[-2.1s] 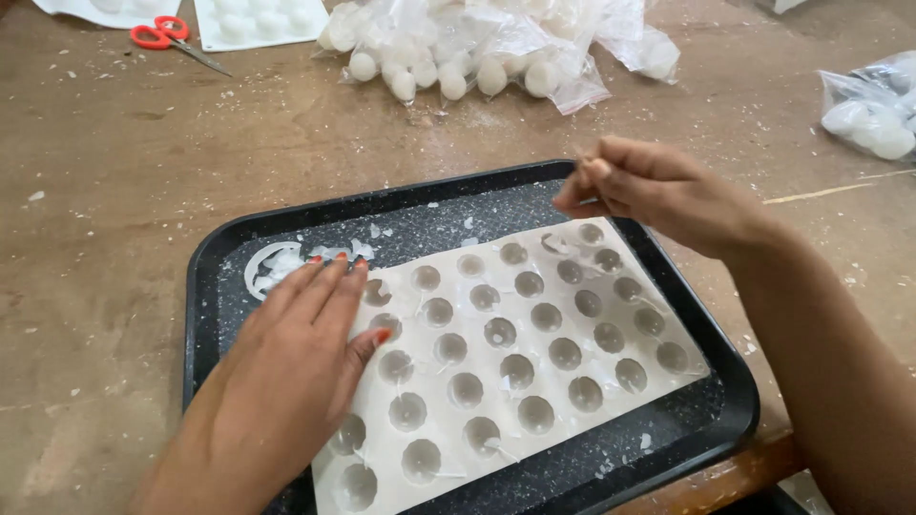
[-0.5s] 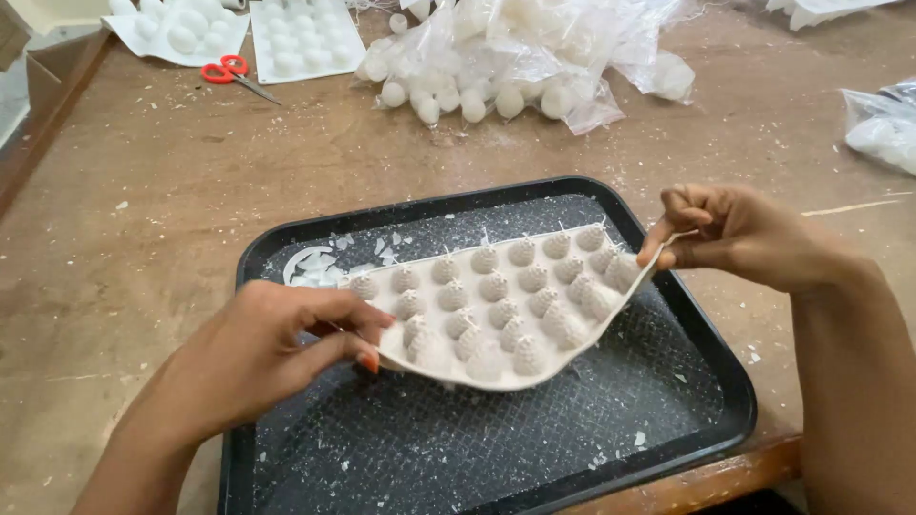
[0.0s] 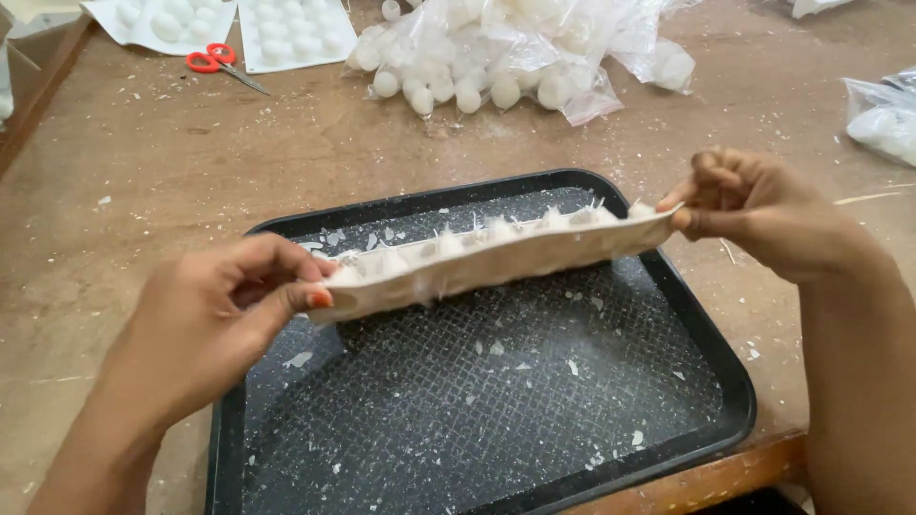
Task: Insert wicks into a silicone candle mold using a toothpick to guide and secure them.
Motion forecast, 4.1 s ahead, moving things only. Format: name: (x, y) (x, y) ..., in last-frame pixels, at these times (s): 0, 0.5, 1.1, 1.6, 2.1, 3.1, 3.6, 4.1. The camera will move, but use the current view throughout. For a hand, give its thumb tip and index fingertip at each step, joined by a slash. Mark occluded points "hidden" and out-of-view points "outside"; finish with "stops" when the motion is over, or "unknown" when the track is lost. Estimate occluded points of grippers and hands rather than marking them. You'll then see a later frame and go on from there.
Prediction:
beige silicone candle mold: (494, 257) (489, 211) (508, 345) (511, 350) (513, 345) (506, 349) stops
wooden toothpick: hidden hidden (665, 166) hidden hidden hidden hidden (618, 250)
left hand: (324, 294)/(327, 293) (270, 228)/(262, 227) (322, 281)/(323, 282) (379, 300)/(374, 281) (413, 330)/(409, 317) (450, 317)/(445, 289) (492, 298)/(494, 281) (505, 242)/(490, 246)
right hand: (678, 219)/(705, 202) (742, 143)/(766, 136) (624, 223)/(643, 211) (577, 267)/(562, 263) (540, 282)/(524, 267) (525, 302)/(522, 285) (552, 265)/(547, 254) (587, 257)/(588, 247)

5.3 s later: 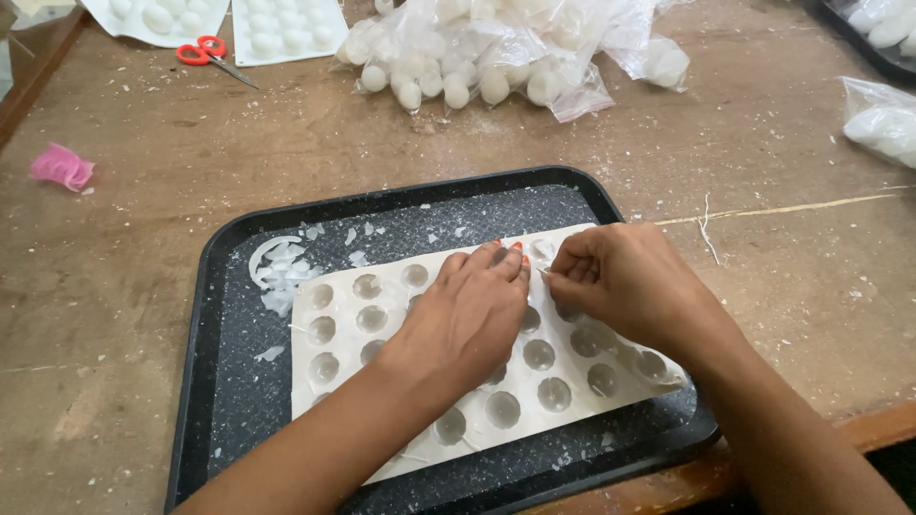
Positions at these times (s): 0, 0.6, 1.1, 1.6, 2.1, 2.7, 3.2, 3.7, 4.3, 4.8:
wooden toothpick: (545, 270) (545, 271) (566, 243) (601, 226) (610, 245) hidden hidden hidden hidden hidden
left hand: (503, 295)/(518, 258) (527, 277)/(533, 250) (473, 230)/(479, 234) (569, 281)/(573, 260) (498, 226)/(494, 225) (348, 279)/(372, 254) (397, 316)/(398, 290) (412, 324)/(419, 301) (423, 322)/(426, 304) (425, 329)/(427, 307)
right hand: (550, 284)/(561, 282) (556, 283)/(558, 272) (580, 254)/(578, 243) (613, 234)/(610, 227) (623, 248)/(620, 241) (571, 316)/(571, 272) (596, 293)/(578, 270) (598, 290)/(592, 279) (604, 279)/(594, 273) (593, 290)/(597, 280)

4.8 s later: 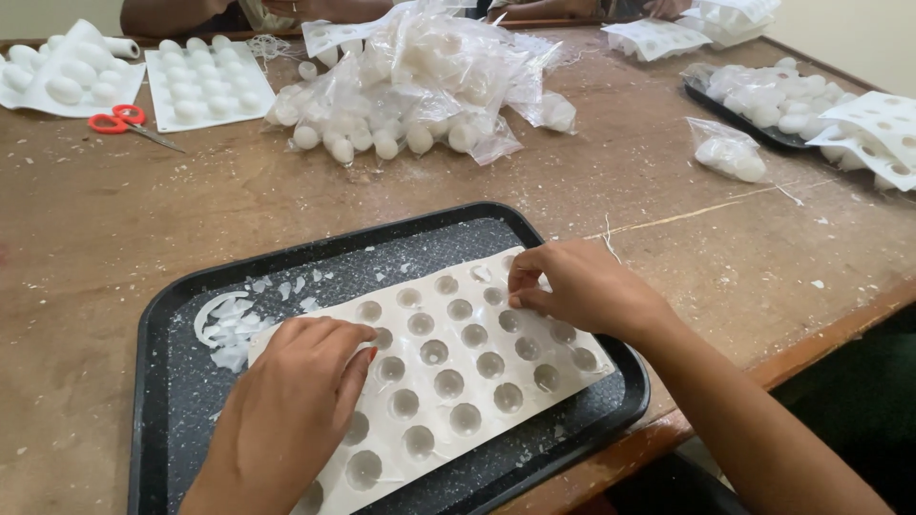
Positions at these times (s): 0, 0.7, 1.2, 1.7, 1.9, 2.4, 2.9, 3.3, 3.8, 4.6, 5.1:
wooden toothpick: hidden hidden hidden hidden (566, 229) (543, 277) (562, 254) (436, 231) (551, 279) (566, 262) (569, 258)
left hand: (371, 355)/(371, 336) (364, 355)/(362, 329) (347, 359)/(327, 313) (343, 361)/(330, 320) (353, 366)/(341, 320) (366, 370)/(355, 324) (363, 361)/(348, 338) (350, 353)/(338, 326) (354, 356)/(338, 341) stops
right hand: (517, 304)/(519, 295) (524, 288)/(531, 284) (516, 269)/(519, 269) (441, 242)/(442, 235) (536, 244)/(530, 239) (537, 292)/(546, 294) (545, 269)/(555, 271) (426, 240)/(418, 232) (522, 290)/(524, 268) (539, 292)/(550, 283) (541, 285)/(546, 282)

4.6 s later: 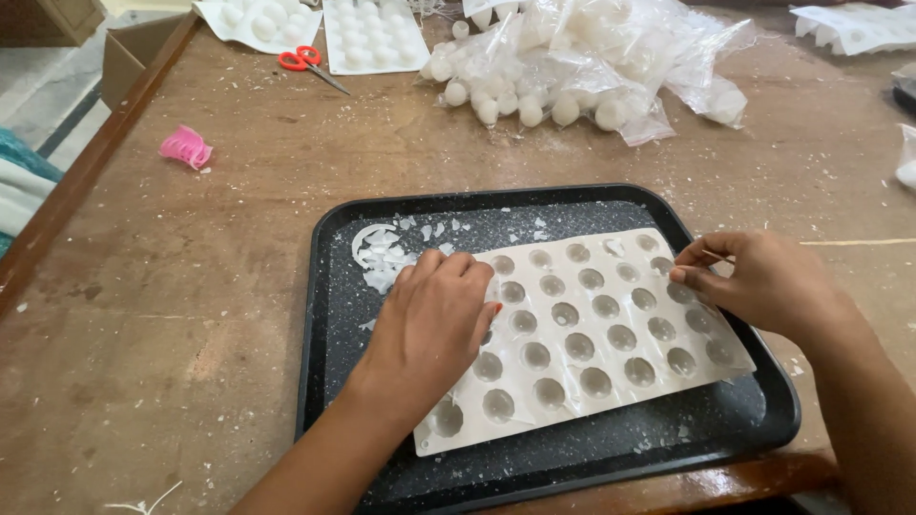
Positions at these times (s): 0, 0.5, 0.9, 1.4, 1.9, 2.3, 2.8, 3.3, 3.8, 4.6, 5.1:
wooden toothpick: (714, 256) (717, 252) (715, 248) (668, 209) (601, 201) (584, 297) (560, 430) (550, 436) (547, 436) (571, 416) (574, 414)
left hand: (493, 310)/(479, 288) (496, 310)/(483, 288) (497, 312)/(483, 290) (498, 306)/(482, 288) (472, 289)/(457, 265) (483, 341)/(474, 292) (494, 446)/(495, 418) (512, 452)/(512, 426) (521, 440)/(526, 412) (521, 420)/(509, 411) (526, 422)/(512, 412)
right hand: (676, 283)/(688, 276) (678, 276)/(680, 274) (675, 269)/(679, 276) (636, 230)/(642, 234) (572, 236)/(594, 239) (625, 352)/(586, 322) (593, 459)/(594, 438) (575, 463)/(579, 448) (569, 460)/(571, 441) (596, 444)/(596, 427) (596, 441)/(599, 419)

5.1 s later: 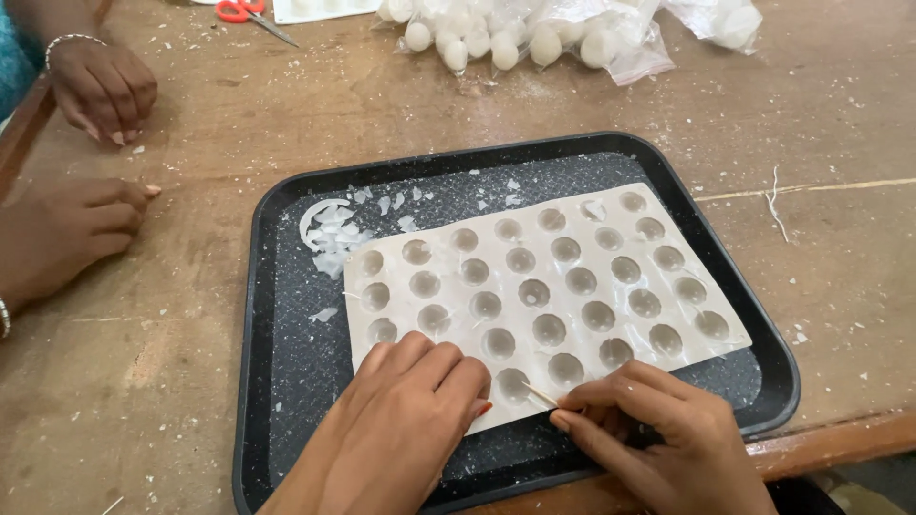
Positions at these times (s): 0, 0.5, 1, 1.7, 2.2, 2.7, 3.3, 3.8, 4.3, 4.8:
wooden toothpick: (542, 396) (542, 396) (544, 391) (403, 265) (402, 257) (401, 248) (409, 254) (399, 247) (434, 211) (455, 222)
left hand: (482, 412)/(469, 400) (345, 228)/(361, 230) (352, 237)/(361, 221) (365, 245)/(382, 225) (364, 247)/(387, 222) (392, 254)/(393, 225) (401, 265)/(391, 225) (409, 260)/(397, 230) (394, 244)/(393, 238) (343, 233)/(354, 214)
right hand: (566, 425)/(570, 401) (568, 421)/(571, 401) (568, 418)/(572, 391) (418, 282)/(428, 277) (416, 269)/(427, 270) (416, 269)/(426, 268) (418, 274)/(425, 272) (412, 267)/(422, 262) (452, 232)/(456, 225) (468, 238)/(478, 231)

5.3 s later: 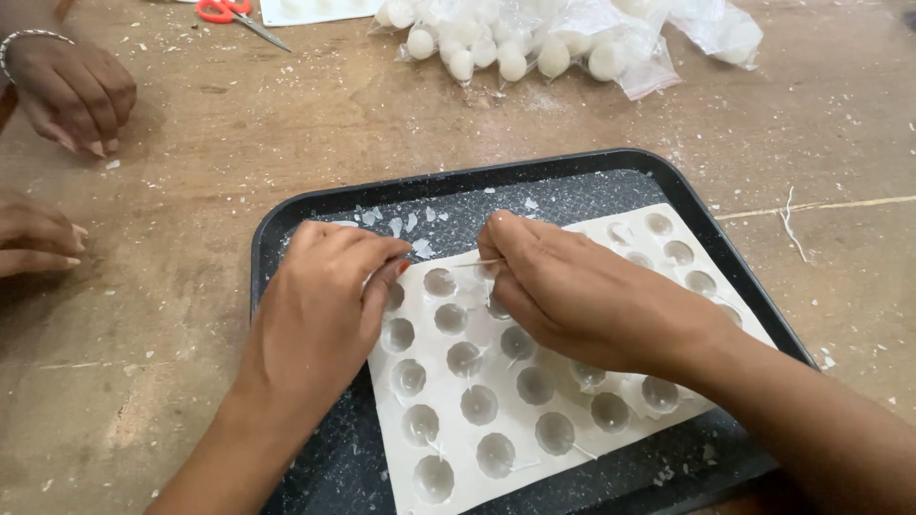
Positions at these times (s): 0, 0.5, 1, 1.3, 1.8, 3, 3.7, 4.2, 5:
wooden toothpick: (479, 263) (471, 287) (467, 286) (464, 290) (471, 251) (472, 262) (462, 266) (474, 263) (464, 274)
left hand: (396, 270)/(402, 249) (418, 283)/(427, 260) (447, 316)/(453, 300) (448, 317)/(456, 303) (462, 289)/(465, 246) (443, 288)/(444, 270) (454, 282)/(446, 274) (443, 286)/(444, 276) (442, 257)/(445, 255)
right hand: (495, 277)/(505, 272) (478, 316)/(464, 291) (480, 317)/(481, 290) (475, 313)/(479, 290) (467, 274)/(450, 258) (477, 283)/(471, 268) (466, 290)/(469, 266) (476, 279)/(462, 265) (473, 282)/(461, 260)

